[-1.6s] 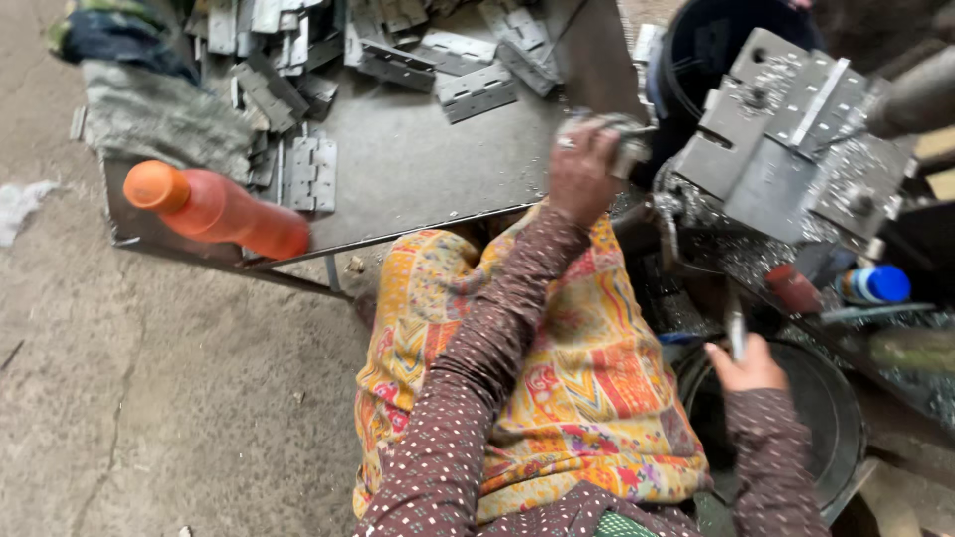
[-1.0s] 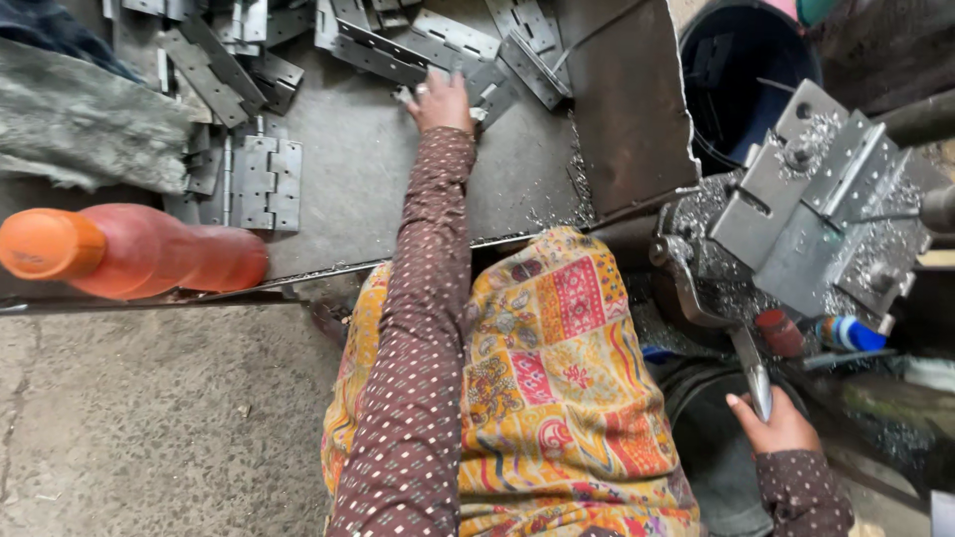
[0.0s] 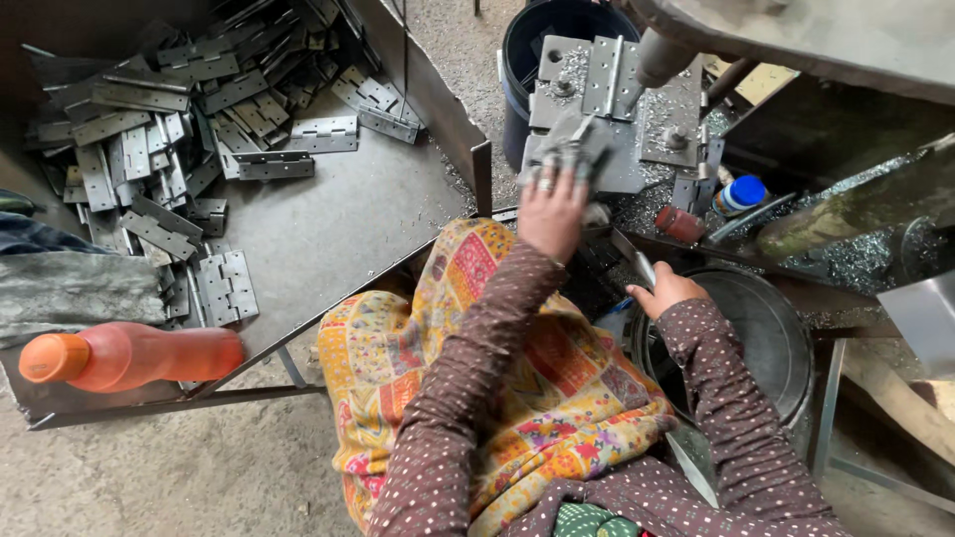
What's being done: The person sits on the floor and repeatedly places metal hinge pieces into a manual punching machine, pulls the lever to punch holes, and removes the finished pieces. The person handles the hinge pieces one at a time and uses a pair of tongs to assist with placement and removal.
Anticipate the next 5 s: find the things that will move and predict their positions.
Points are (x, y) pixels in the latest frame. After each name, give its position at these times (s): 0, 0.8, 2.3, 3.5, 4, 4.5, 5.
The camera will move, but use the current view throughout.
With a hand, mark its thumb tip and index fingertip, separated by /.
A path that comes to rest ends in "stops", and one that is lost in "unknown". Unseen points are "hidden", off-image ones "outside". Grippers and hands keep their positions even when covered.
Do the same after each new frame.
metal machine lever handle: (637, 264) (624, 276) (622, 277) (637, 261) (632, 259) (633, 260) (634, 268)
steel butt hinge: (575, 149) (610, 131) (616, 99) (616, 191) (598, 145) (604, 142) (612, 133)
left hand: (576, 191)/(580, 159) (601, 174)/(596, 157) (600, 154)/(599, 148) (612, 224)/(610, 210) (579, 142)/(568, 134) (598, 181)/(590, 155) (605, 173)/(597, 162)
right hand: (629, 289)/(661, 281) (622, 298)/(647, 290) (613, 300)/(638, 287) (652, 271)/(676, 253) (649, 271)/(672, 254) (648, 275)/(669, 259) (629, 291)/(654, 271)

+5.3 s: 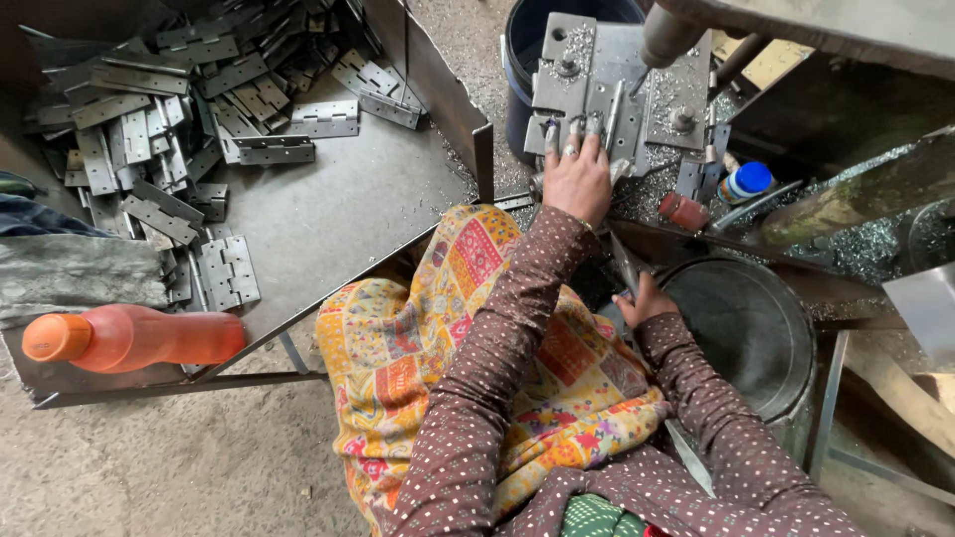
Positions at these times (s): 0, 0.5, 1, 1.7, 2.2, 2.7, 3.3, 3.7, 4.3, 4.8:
metal machine lever handle: (625, 268) (628, 269) (631, 265) (627, 270) (664, 239) (694, 251) (655, 245) (638, 244) (638, 252) (637, 256)
steel butt hinge: (613, 119) (614, 96) (622, 81) (621, 56) (619, 60) (619, 60) (619, 60) (619, 60) (622, 43) (620, 44)
steel butt hinge: (275, 151) (275, 151) (275, 151) (275, 151) (275, 151) (333, 154) (424, 159) (597, 133) (611, 120) (614, 118)
left hand: (597, 164)/(592, 152) (604, 145)/(599, 137) (609, 138)/(606, 136) (606, 129)/(605, 123) (387, 200)/(367, 171) unknown
right hand: (607, 293)/(638, 266) (615, 288)/(643, 273) (625, 288)/(655, 277) (615, 286)/(642, 272) (657, 277)/(679, 275) (682, 281)/(704, 281) (649, 273)/(680, 265) (631, 274)/(664, 265) (628, 281)/(659, 270) (627, 284)/(655, 269)

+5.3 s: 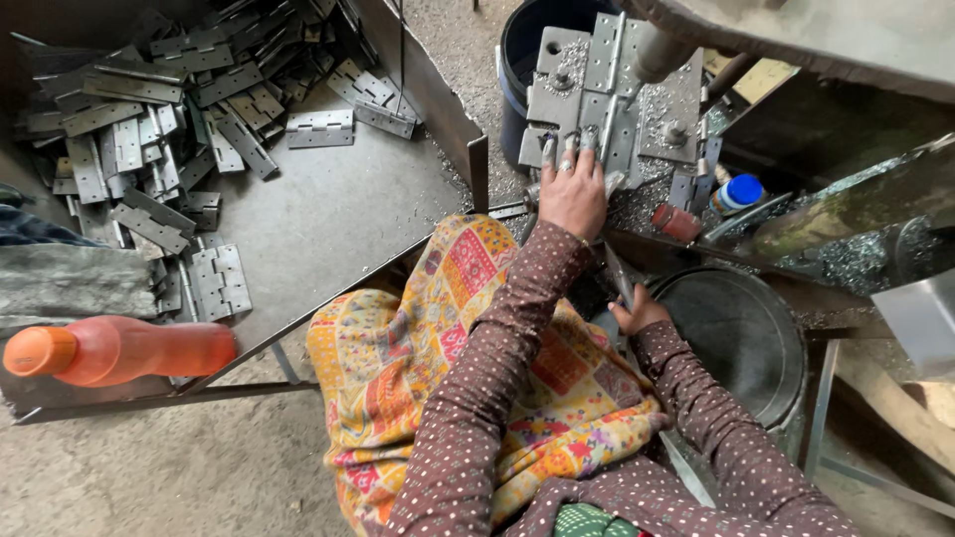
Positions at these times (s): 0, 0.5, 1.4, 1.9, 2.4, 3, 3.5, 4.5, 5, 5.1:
metal machine lever handle: (619, 277) (622, 278) (627, 270) (621, 277) (641, 270) (632, 266) (633, 262) (619, 274) (629, 260) (628, 265)
steel butt hinge: (607, 128) (607, 111) (613, 89) (614, 70) (618, 188) (609, 119) (609, 149) (606, 134) (604, 118) (605, 110)
left hand: (594, 178)/(588, 164) (598, 160)/(592, 152) (599, 149)/(597, 144) (599, 132)/(596, 134) (612, 214)/(610, 203) (610, 130)/(604, 124) (614, 184)/(594, 156) (595, 171)/(590, 162) (598, 165)/(591, 152) (600, 154)/(592, 143)
right hand: (607, 297)/(631, 287) (612, 299)/(636, 289) (616, 296)/(646, 284) (612, 300)/(634, 288) (661, 261)/(680, 248) (654, 260)/(671, 252) (652, 265)/(665, 259) (609, 293)/(637, 280) (615, 292)/(644, 279) (616, 291)/(645, 279)

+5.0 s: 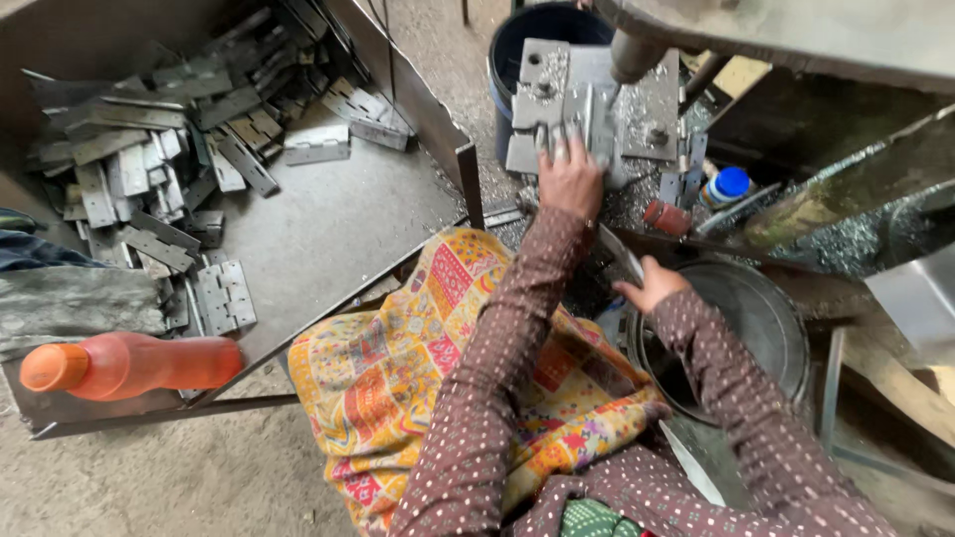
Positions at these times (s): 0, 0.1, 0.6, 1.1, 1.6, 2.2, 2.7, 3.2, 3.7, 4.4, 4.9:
metal machine lever handle: (622, 257) (622, 262) (617, 268) (612, 276) (612, 275) (613, 275) (640, 250) (679, 257) (655, 252) (646, 251) (640, 250)
steel butt hinge: (588, 119) (588, 111) (590, 114) (590, 113) (595, 93) (596, 74) stops
steel butt hinge: (246, 161) (246, 161) (246, 161) (246, 161) (246, 161) (246, 161) (246, 161) (247, 168) (316, 209) (343, 228) (338, 220)
left hand: (585, 165)/(579, 153) (587, 155)/(579, 144) (582, 161)/(577, 151) (582, 164)/(576, 156) (590, 148)/(586, 143) (585, 131)/(582, 134) (434, 189)/(419, 170) (259, 179)/(232, 163) (304, 226)/(299, 220) (323, 247)/(307, 217) (329, 256)/(320, 227)
right hand: (610, 289)/(639, 274) (611, 288)/(639, 275) (608, 291)/(632, 275) (598, 294)/(619, 284) (606, 294)/(631, 279) (606, 294)/(631, 285) (639, 282)/(666, 280) (680, 289)/(698, 287) (658, 283)/(678, 283) (647, 281)/(669, 280) (640, 276)/(665, 275)

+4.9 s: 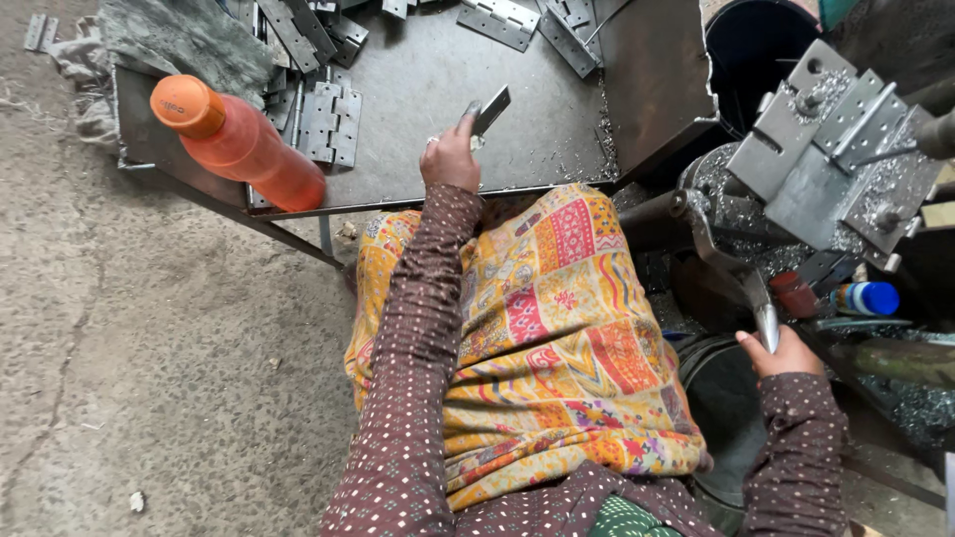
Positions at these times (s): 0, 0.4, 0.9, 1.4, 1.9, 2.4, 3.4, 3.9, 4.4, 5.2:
metal machine lever handle: (761, 312) (757, 307) (750, 305) (754, 310) (770, 307) (770, 307) (770, 307) (762, 316) (742, 306) (716, 316)
steel butt hinge: (861, 121) (861, 121) (861, 121) (861, 121) (861, 121) (861, 121) (861, 121) (861, 121) (861, 121) (882, 99)
steel butt hinge: (489, 112) (500, 178) (497, 178) (562, 199) (737, 339) (725, 339) (719, 345) (761, 209) (799, 199) (809, 178)
left hand: (463, 144)/(474, 110) (475, 193)/(481, 182) (488, 204)/(481, 163) (534, 224)/(544, 188) (694, 354)/(712, 322) (679, 347)/(692, 337) (684, 341)/(692, 340) (725, 234)/(730, 226) (780, 248)/(773, 215) (773, 215)/(772, 201)
right hand: (740, 335)/(759, 345) (735, 327)/(762, 336) (729, 327)/(759, 329) (730, 322)/(768, 305) (793, 352)/(779, 311) (775, 342)/(780, 305) (774, 353)/(784, 308) (742, 325)/(779, 302) (710, 335)/(748, 319) (689, 333)/(722, 327)

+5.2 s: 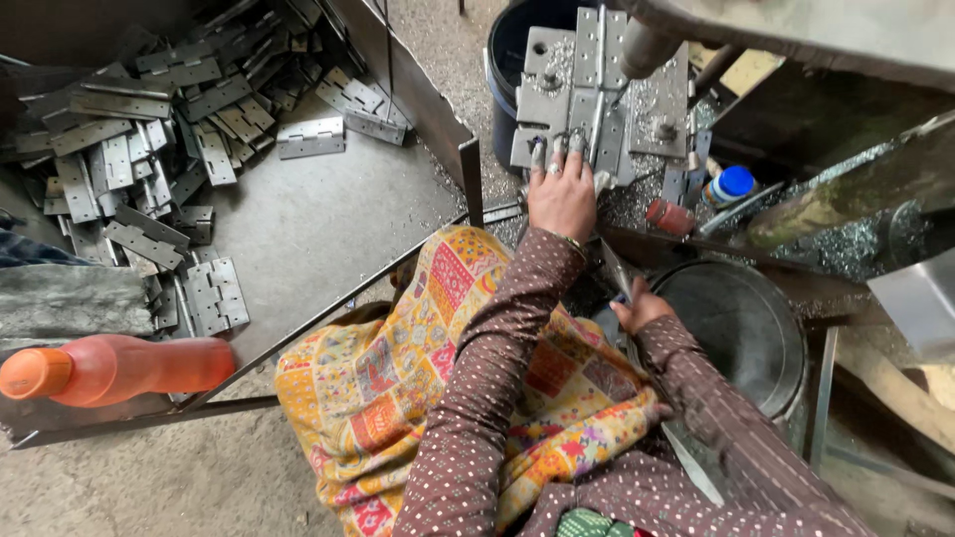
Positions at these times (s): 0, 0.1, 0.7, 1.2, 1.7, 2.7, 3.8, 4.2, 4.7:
metal machine lever handle: (616, 272) (626, 260) (626, 257) (615, 275) (614, 274) (619, 267) (627, 252) (611, 274) (626, 247)
steel butt hinge: (595, 131) (595, 124) (594, 112) (596, 109) (602, 87) (600, 69) (595, 75) (601, 72) (596, 144)
left hand: (583, 176)/(579, 164) (586, 168)/(581, 156) (587, 156)/(581, 142) (584, 159)/(580, 149) (592, 145)/(587, 140) (591, 120)/(585, 115) (583, 132)/(576, 137) (588, 126)/(584, 128) (582, 211)/(583, 189)
right hand: (610, 297)/(636, 275) (618, 292)/(645, 272) (618, 290)/(647, 274) (606, 298)/(632, 276) (604, 298)/(631, 274) (616, 301)/(642, 293) (616, 282)/(649, 271) (603, 300)/(627, 284) (641, 256)/(663, 234)

